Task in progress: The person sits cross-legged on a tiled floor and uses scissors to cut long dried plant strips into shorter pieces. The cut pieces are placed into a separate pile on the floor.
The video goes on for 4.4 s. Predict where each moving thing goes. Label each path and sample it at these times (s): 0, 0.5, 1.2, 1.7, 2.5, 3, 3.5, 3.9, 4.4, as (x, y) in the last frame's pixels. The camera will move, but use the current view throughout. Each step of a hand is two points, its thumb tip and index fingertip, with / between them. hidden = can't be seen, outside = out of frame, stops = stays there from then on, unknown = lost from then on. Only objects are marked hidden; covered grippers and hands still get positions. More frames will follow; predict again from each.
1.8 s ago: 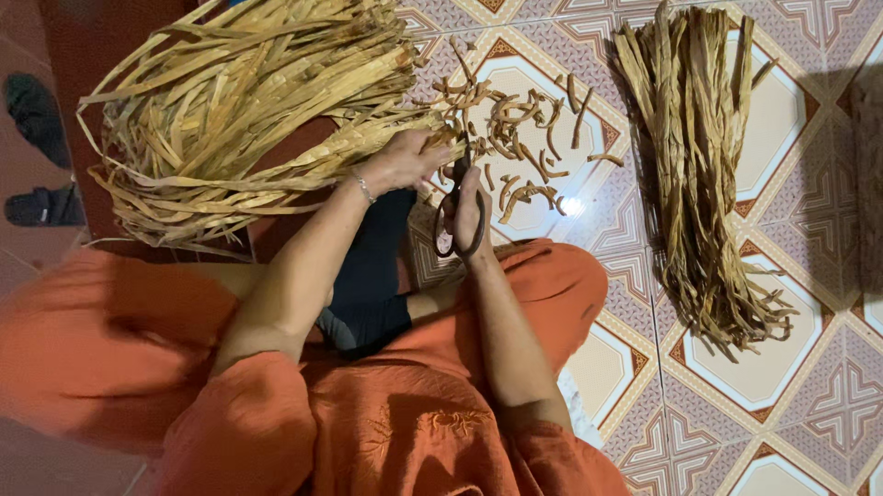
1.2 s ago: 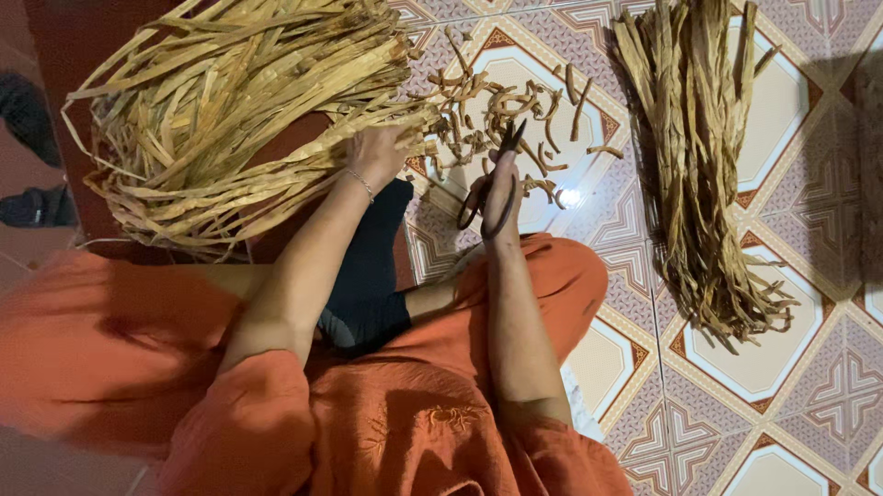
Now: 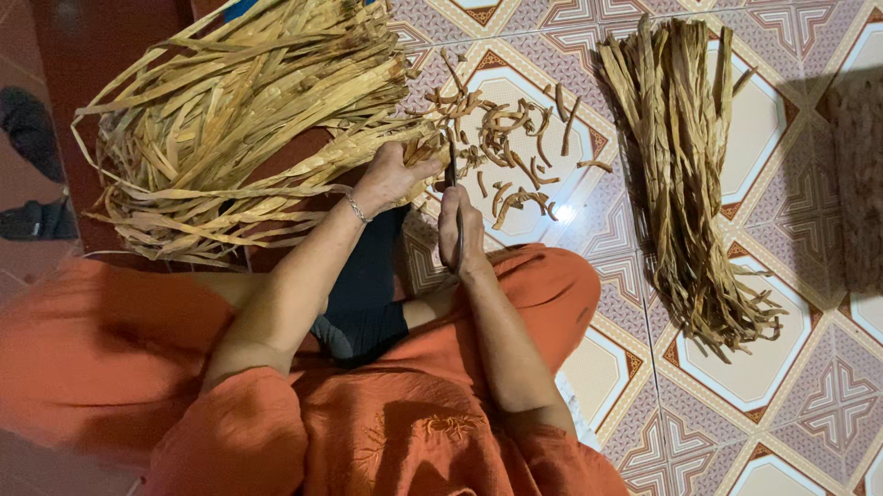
black metal scissors: (453, 190) (498, 191) (479, 189) (454, 185) (494, 190) (462, 187) (459, 190) (453, 191) (487, 191)
handful of long dried strips: (297, 193) (269, 189) (283, 187) (291, 197) (295, 188) (288, 194) (293, 204) (293, 205) (266, 198)
left hand: (442, 164)/(429, 157) (384, 114)/(390, 133) (420, 141)/(407, 121) (444, 158)/(430, 141) (429, 150)/(434, 122) (433, 136)/(401, 126) (440, 164)/(407, 157) (446, 165)/(433, 158) (388, 115)/(385, 105)
right hand: (453, 190)/(443, 198) (529, 175)/(485, 173) (484, 169)/(463, 176) (450, 182)/(449, 169) (519, 172)/(480, 175) (462, 176)/(449, 177) (457, 183)/(453, 180) (457, 186)/(449, 190) (512, 170)/(474, 173)

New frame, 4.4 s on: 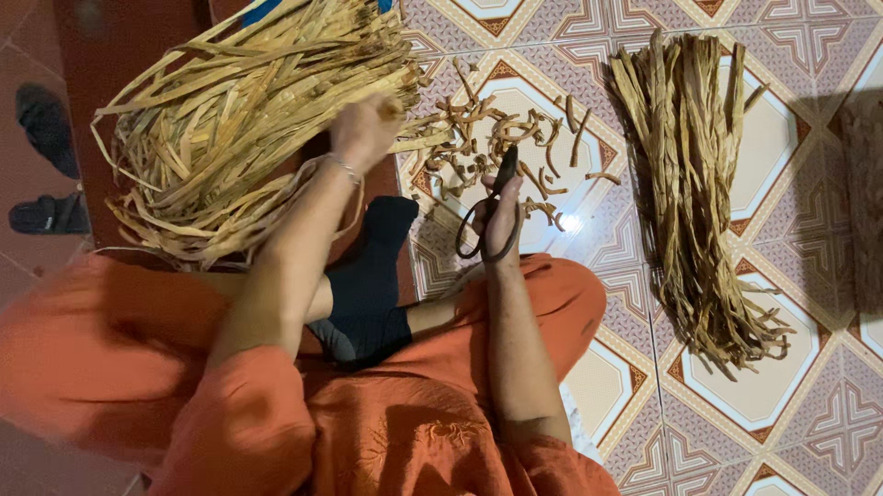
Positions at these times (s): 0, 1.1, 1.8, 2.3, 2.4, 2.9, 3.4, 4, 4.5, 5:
black metal scissors: (495, 200) (475, 196) (477, 197) (510, 199) (507, 201) (468, 200) (466, 180) (437, 141) (477, 164) (465, 196)
handful of long dried strips: (276, 200) (306, 211) (309, 216) (301, 196) (309, 193) (302, 194) (321, 183) (323, 153) (235, 76) (137, 1)
left hand: (399, 122)/(397, 112) (462, 161)/(444, 168) (466, 173)/(448, 150) (437, 140)/(440, 137) (451, 144)/(449, 133) (446, 141)/(421, 126) (455, 123)/(441, 112) (450, 63)/(434, 40) outside outside
right hand: (521, 180)/(483, 182) (469, 194)/(472, 172) (486, 187)/(466, 192) (542, 184)/(498, 179) (534, 185)/(494, 183) (465, 187)/(461, 185) (458, 175)/(470, 133) (445, 137)/(439, 101) (463, 151)/(495, 119) (453, 172)/(475, 142)

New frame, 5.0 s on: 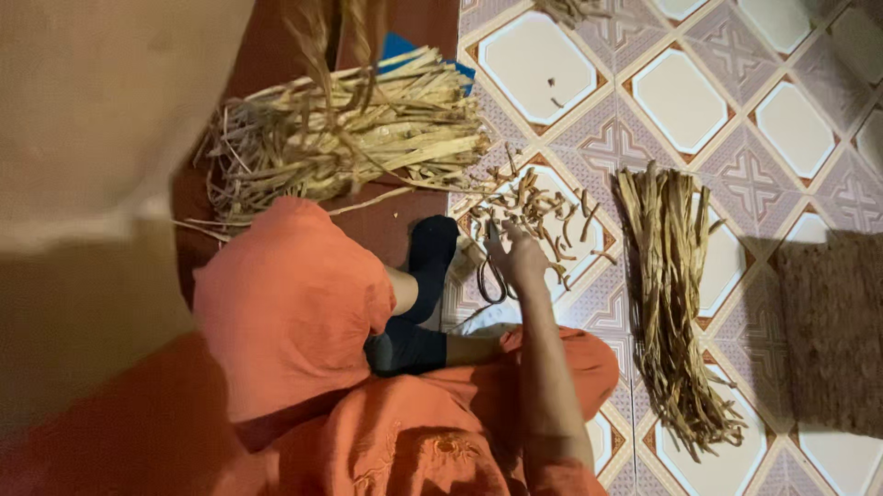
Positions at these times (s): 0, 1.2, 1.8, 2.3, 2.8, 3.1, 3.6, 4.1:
black metal scissors: (493, 259) (511, 276) (511, 276) (511, 276) (511, 276) (511, 276) (511, 276) (502, 271)
handful of long dried strips: (335, 62) (504, 83) (611, 146) (482, 123) (432, 193) (436, 191) (446, 168) (458, 138)
right hand: (483, 239)/(504, 221) (548, 200)/(549, 193) (602, 131)/(625, 73) (572, 220)/(590, 232) (497, 211)/(499, 211) (497, 219)/(504, 210) (626, 249)/(635, 246) (476, 284)/(492, 268)

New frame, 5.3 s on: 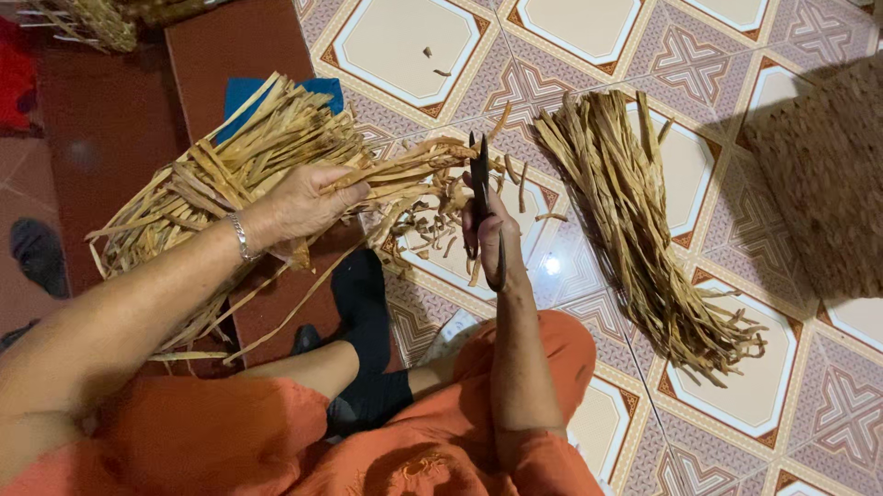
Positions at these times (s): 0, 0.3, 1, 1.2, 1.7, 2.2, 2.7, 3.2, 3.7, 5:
black metal scissors: (483, 207) (497, 215) (491, 224) (493, 225) (532, 225) (469, 238) (499, 231) (429, 245) (419, 244) (397, 261)
handful of long dried strips: (338, 186) (342, 180) (340, 178) (345, 181) (350, 181) (319, 145) (318, 160) (328, 168) (336, 196) (302, 134)
left hand: (365, 193)/(370, 186) (369, 183)/(376, 176) (362, 181)/(360, 201) (368, 188)/(371, 196) (372, 199)/(382, 185) (340, 154)/(355, 162) (347, 151)/(367, 176) (362, 163)/(378, 157) (387, 202)/(391, 185) (339, 123)/(334, 142)
right hand: (497, 220)/(469, 174) (511, 211)/(481, 189) (501, 223)/(469, 185) (502, 222)/(470, 196) (575, 215)/(523, 191) (493, 229)/(443, 207) (527, 215)/(480, 200) (453, 245)/(410, 210) (442, 215)/(391, 224) (420, 246)/(376, 238)

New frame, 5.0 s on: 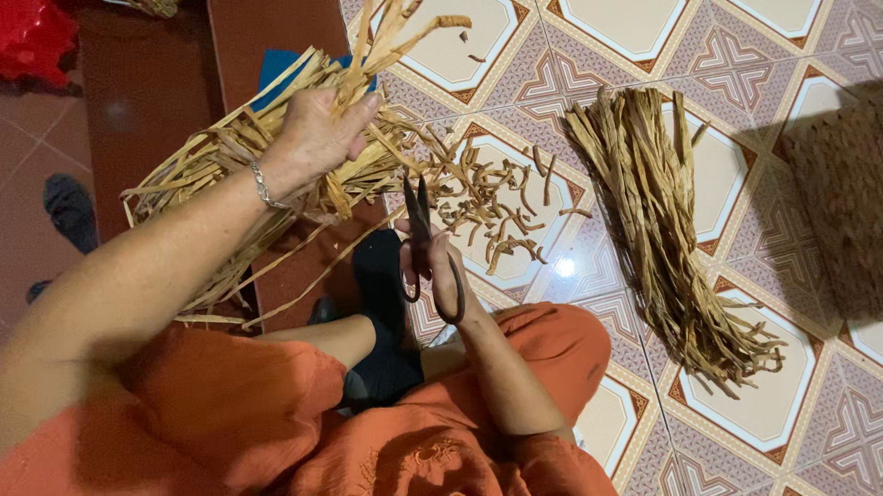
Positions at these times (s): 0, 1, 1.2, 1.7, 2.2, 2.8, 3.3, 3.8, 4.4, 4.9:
black metal scissors: (424, 245) (447, 239) (457, 226) (464, 235) (461, 272) stops
handful of long dried strips: (338, 110) (325, 104) (339, 118) (324, 114) (382, 108) (544, 111) (811, 142) (683, 241) (670, 257) hidden
left hand: (376, 101)/(369, 120) (370, 85)/(366, 108) (379, 108)/(374, 128) (366, 84)/(363, 88) (440, 79)/(434, 70) (458, 204)/(465, 104) (386, 210)/(388, 161) (359, 234)/(364, 194) (331, 250)/(339, 223) (325, 258)/(327, 234)
right hand: (445, 233)/(401, 222) (479, 228)/(428, 206) (491, 212)/(439, 192) (453, 232)/(465, 222) (422, 231)/(449, 195) (551, 94)/(537, 105) (847, 156)/(807, 161) (746, 290)/(735, 291) (704, 321)/(735, 327) (613, 280)/(679, 254)

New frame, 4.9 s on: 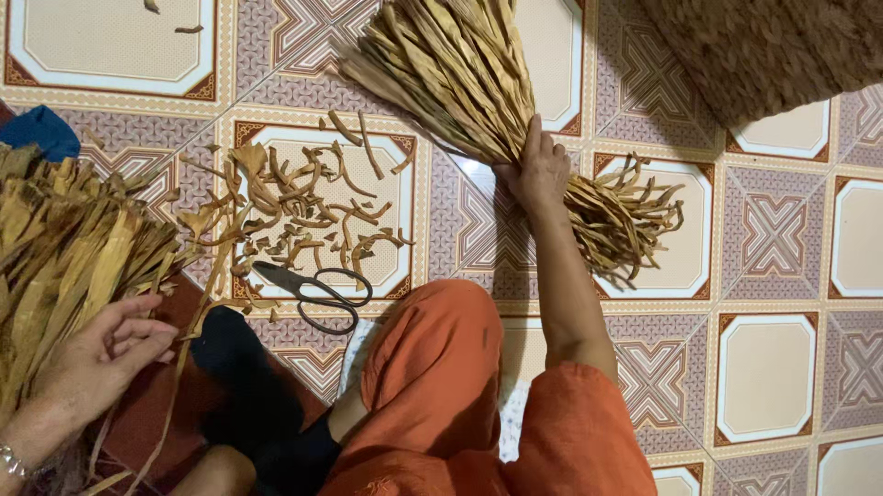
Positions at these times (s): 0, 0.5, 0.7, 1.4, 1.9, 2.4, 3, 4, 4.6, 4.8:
black metal scissors: (313, 291) (313, 291) (313, 291) (304, 254) (281, 232) (253, 278) (261, 285) (292, 253) (333, 237) (327, 249)
thick aligned bundle of dried strips: (504, 131) (581, 177) stops
few long dried strips: hidden hidden hidden (134, 284) (181, 302) (205, 325) (227, 328) (124, 316) (248, 282) (250, 289)
left hand: (166, 333)/(156, 304) (146, 323)/(141, 297) (110, 282)/(92, 260) (163, 215)/(152, 194) (222, 190)/(227, 189) (265, 224)/(264, 223) (282, 235)/(280, 240) (188, 180)/(163, 181) (310, 184)/(297, 183) (314, 192)/(303, 190)
right hand: (493, 175)/(541, 116) (580, 210)/(613, 174) (563, 203)/(610, 144) (338, 246)/(347, 227) (317, 221)/(323, 195) (303, 248)/(291, 221) (314, 247)/(298, 249) (332, 225)/(320, 226) (360, 210)/(341, 196) (351, 217)/(336, 199)

